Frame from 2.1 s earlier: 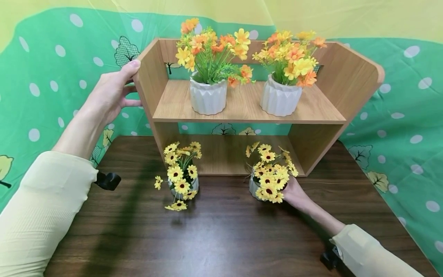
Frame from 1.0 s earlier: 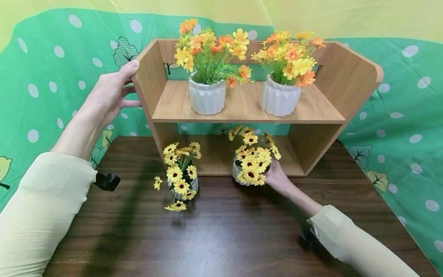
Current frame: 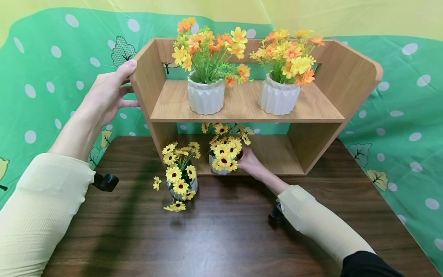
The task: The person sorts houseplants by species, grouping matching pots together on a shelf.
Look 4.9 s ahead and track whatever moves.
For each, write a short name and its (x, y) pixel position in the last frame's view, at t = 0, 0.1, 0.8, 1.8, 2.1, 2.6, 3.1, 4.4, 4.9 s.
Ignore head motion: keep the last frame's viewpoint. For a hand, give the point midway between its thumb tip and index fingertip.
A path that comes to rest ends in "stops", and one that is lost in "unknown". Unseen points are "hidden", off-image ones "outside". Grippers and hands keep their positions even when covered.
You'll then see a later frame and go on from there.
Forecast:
white pot of yellow daisies: (224, 152) (223, 152) (214, 150) (210, 150) stops
right hand: (245, 152) (243, 152) (226, 147) (221, 149) (220, 151) (224, 151) (229, 154) (230, 173) (216, 179)

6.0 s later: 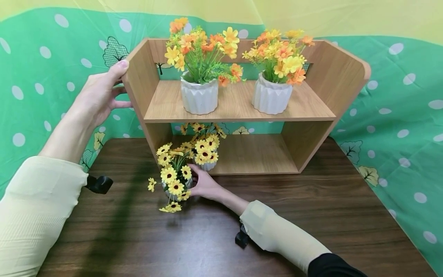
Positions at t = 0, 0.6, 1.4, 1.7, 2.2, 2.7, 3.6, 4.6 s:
white pot of yellow daisies with a drooping stem: (176, 178) (176, 179) (196, 199) (208, 201) (232, 194) (254, 175) (263, 153) (258, 149)
right hand: (192, 178) (194, 177) (203, 192) (218, 189) (242, 179) (262, 171) (271, 154) (268, 151)

